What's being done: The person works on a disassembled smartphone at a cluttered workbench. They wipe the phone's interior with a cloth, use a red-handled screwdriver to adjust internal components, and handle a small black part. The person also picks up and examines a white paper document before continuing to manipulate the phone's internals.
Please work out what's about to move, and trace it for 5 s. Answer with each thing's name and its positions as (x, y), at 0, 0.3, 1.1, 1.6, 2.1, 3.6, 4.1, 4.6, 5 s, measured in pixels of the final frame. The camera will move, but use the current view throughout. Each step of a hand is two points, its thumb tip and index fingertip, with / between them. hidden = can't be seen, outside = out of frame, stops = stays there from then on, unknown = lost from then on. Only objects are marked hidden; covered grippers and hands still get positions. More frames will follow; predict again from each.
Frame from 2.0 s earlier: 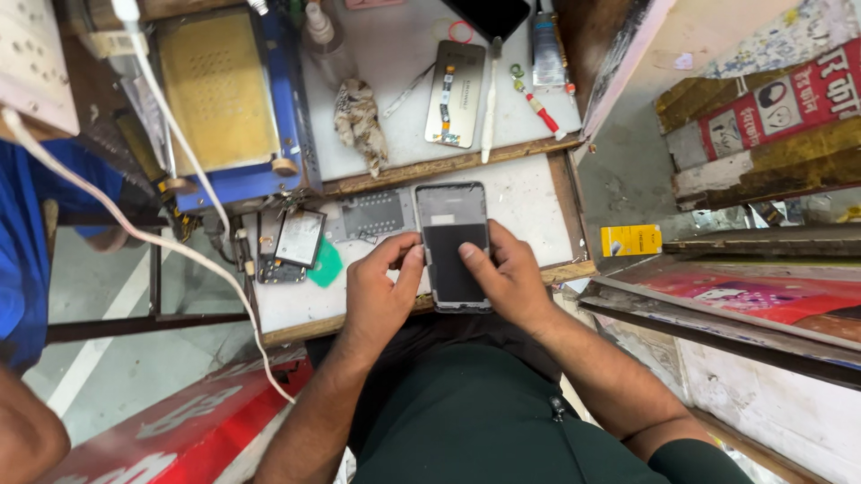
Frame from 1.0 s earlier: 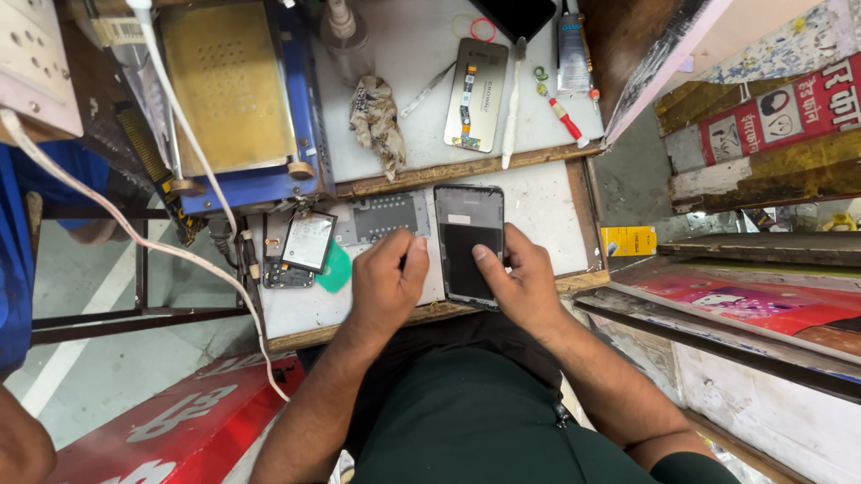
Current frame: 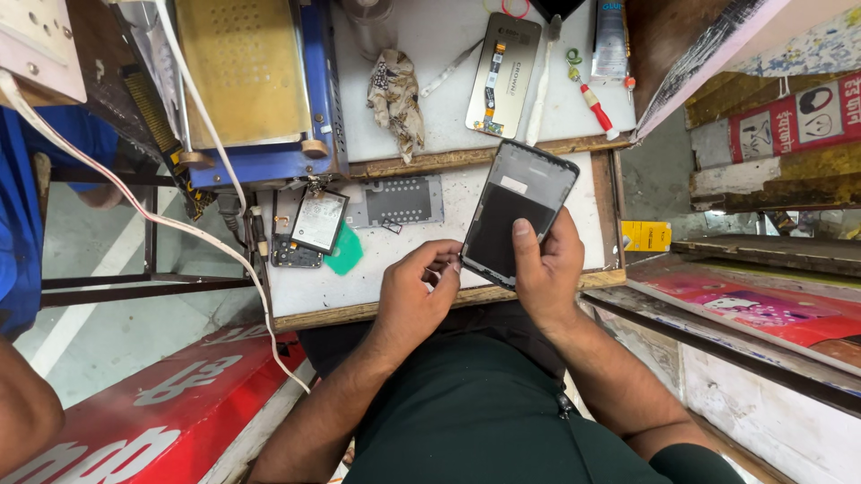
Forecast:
disassembled smartphone frame: (519, 215) (526, 217) (512, 231) (528, 209) (522, 227) (472, 245) (490, 239) (482, 246) (514, 227)
left hand: (458, 266)/(460, 246) (462, 265)/(462, 245) (466, 258)/(462, 252) (454, 251)/(459, 237) (469, 256)/(472, 250) (434, 193)/(429, 192) (454, 231)/(453, 220) (444, 211)/(441, 203) (478, 262)/(475, 258)
right hand: (522, 224)/(521, 208) (524, 234)/(530, 213) (508, 249)/(515, 231) (531, 224)/(535, 202) (515, 241)/(519, 232) (480, 250)/(482, 245) (500, 243)/(496, 231) (490, 253)/(490, 244) (519, 232)/(519, 232)

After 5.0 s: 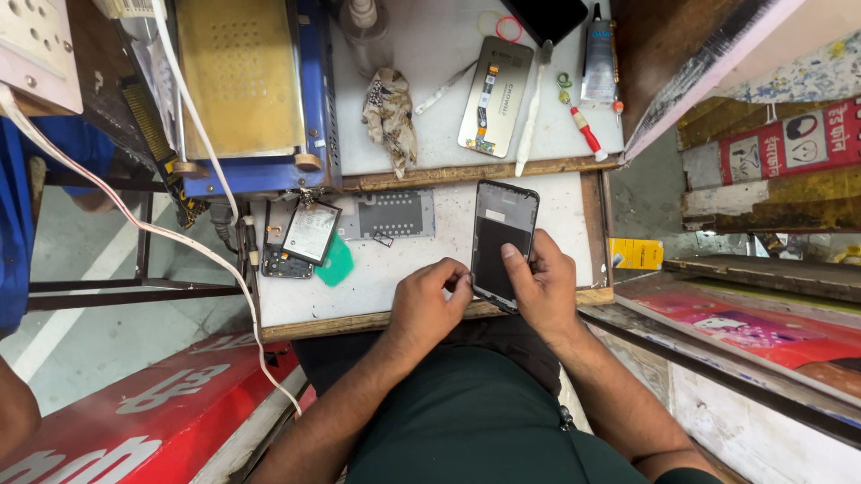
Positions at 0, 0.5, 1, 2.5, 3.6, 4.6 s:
disassembled smartphone frame: (503, 243) (515, 243) (451, 280) (475, 210) (509, 211) (480, 226)
left hand: (467, 277)/(465, 273) (459, 261)/(458, 250) (413, 214)/(424, 201) (418, 237)/(424, 230) (428, 253)/(434, 258) (449, 254)/(442, 248)
right hand: (508, 248)/(508, 248) (521, 249)/(518, 232) (461, 287)/(454, 271) (560, 213)/(583, 180) (510, 236)/(501, 217) (497, 239)/(481, 230)

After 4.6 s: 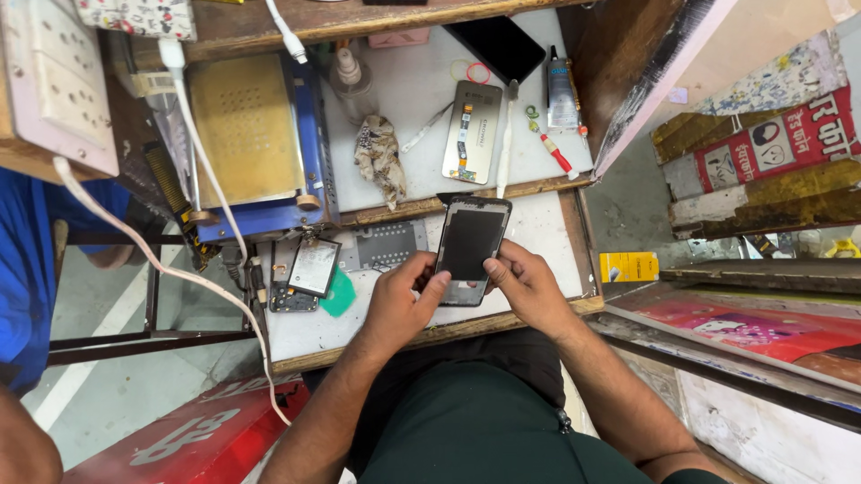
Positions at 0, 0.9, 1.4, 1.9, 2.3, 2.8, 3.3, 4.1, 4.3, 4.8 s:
disassembled smartphone frame: (471, 250) (473, 242) (430, 212) (447, 230) (477, 267) (474, 266) (491, 288) (434, 271) (404, 260) (454, 306)
left hand: (444, 279)/(438, 274) (450, 284)/(448, 269) (435, 264)/(440, 252) (451, 279)/(451, 264) (471, 311)/(470, 295) (453, 306)/(455, 285) (456, 256)/(454, 244) (421, 269)/(430, 251) (395, 260)/(404, 242) (442, 303)/(452, 283)
right hand: (488, 260)/(473, 254) (492, 261)/(475, 243) (461, 300)/(453, 267) (476, 272)/(474, 249) (524, 207)/(529, 186) (492, 271)/(490, 240) (489, 275)/(458, 260) (461, 299)/(460, 249) (457, 341)/(447, 307) (480, 255)/(481, 241)

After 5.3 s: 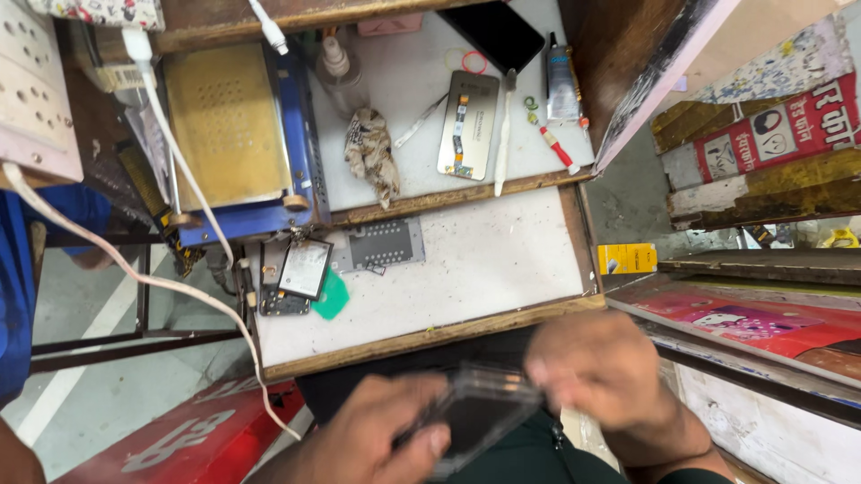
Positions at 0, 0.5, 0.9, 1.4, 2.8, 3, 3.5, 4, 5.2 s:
disassembled smartphone frame: (474, 417) (475, 287) (479, 269) (474, 265) (479, 262) (469, 269) (437, 275) (443, 280) (441, 290)
white toothbrush: (504, 134) (504, 134) (505, 125) (428, 236) (404, 227) (379, 173) (416, 205) (423, 203) (409, 151)
left hand: (444, 431)/(466, 398) (471, 276)/(479, 274) (507, 173)/(494, 155) (411, 263)/(415, 229) (408, 260)/(391, 213) (438, 270)/(417, 215) (407, 287)/(408, 259) (428, 250)/(406, 241) (437, 324)/(443, 277)
right hand: (554, 399)/(534, 371) (525, 230)/(465, 210) (521, 207)/(465, 209) (518, 206)/(465, 189) (528, 217)/(488, 197) (513, 219)/(486, 208) (497, 256)/(487, 231) (499, 265)/(493, 245) (530, 263)/(516, 254)

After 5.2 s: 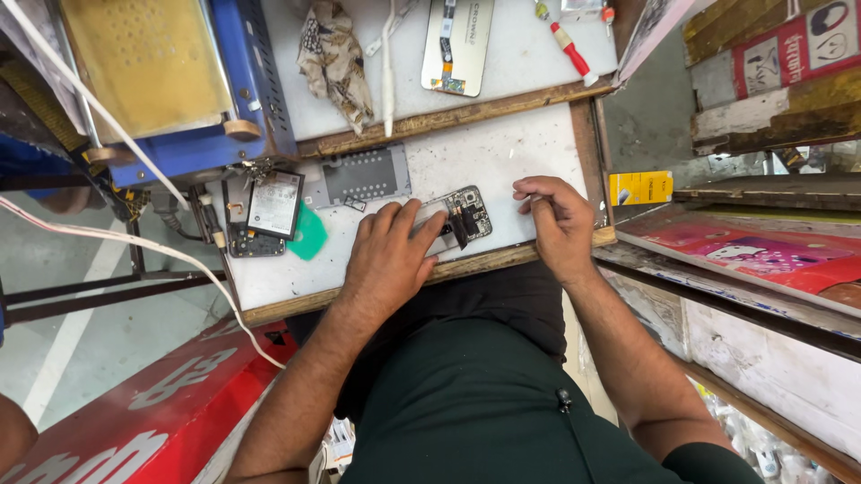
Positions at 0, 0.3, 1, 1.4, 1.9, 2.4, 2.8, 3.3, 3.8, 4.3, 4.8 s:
red-handled screwdriver: (564, 42) (564, 42) (585, 75) (454, 261) (376, 217) (400, 203) (410, 203) (403, 207) (454, 222) (461, 233) (460, 226)
left hand: (434, 263)/(439, 212) (451, 257)/(464, 210) (434, 244)/(426, 221) (443, 259)/(448, 231) (401, 220)/(399, 212) (418, 210)/(417, 205) (425, 217)/(427, 206) (423, 221)/(425, 206) (446, 236)/(451, 222) (447, 237)/(456, 227) (442, 229)/(456, 217)
right hand: (537, 195)/(521, 185) (563, 174)/(553, 160) (608, 88)/(606, 80) (473, 273)/(473, 263) (457, 259)/(453, 227) (516, 240)/(510, 219) (479, 244)/(485, 194) (480, 223)/(494, 198) (479, 225)/(482, 185) (484, 220)/(482, 188) (487, 217)/(481, 186)

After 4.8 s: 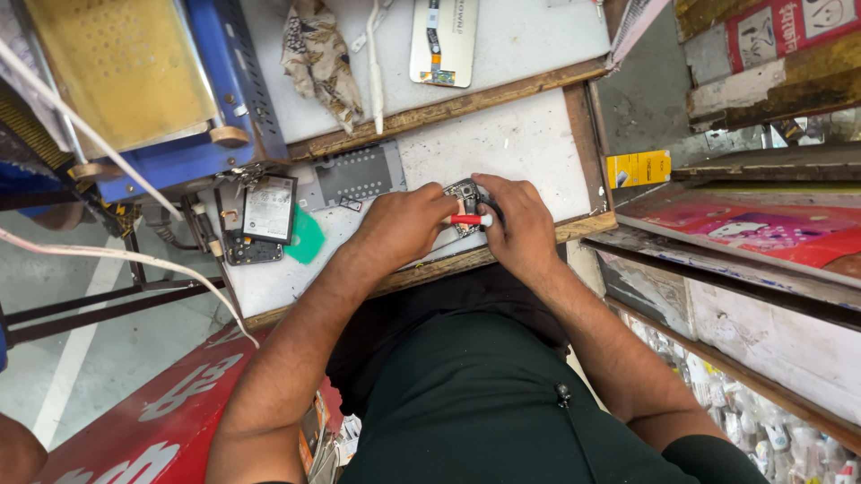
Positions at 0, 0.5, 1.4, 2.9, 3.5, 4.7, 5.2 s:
disassembled smartphone frame: (451, 218) (435, 221) (426, 221) (428, 223) (428, 225) (421, 217) (421, 219)
white toothbrush: (374, 56) (374, 56) (374, 56) (374, 56) (374, 56) (420, 267) (406, 266)
red-handled screwdriver: (457, 219) (441, 218) (438, 263) (428, 253) (386, 205) (371, 204) (371, 204)
left hand: (440, 223)/(453, 210) (438, 226)/(442, 204) (430, 269)/(442, 225) (426, 261)/(442, 218) (378, 200)/(367, 178) (410, 298)/(402, 266) (399, 302)/(395, 269)
right hand: (484, 209)/(477, 177) (463, 223)/(470, 178) (467, 240)/(465, 218) (467, 246)/(458, 232) (464, 244)/(455, 229) (458, 232)/(451, 217) (459, 235)/(452, 222)

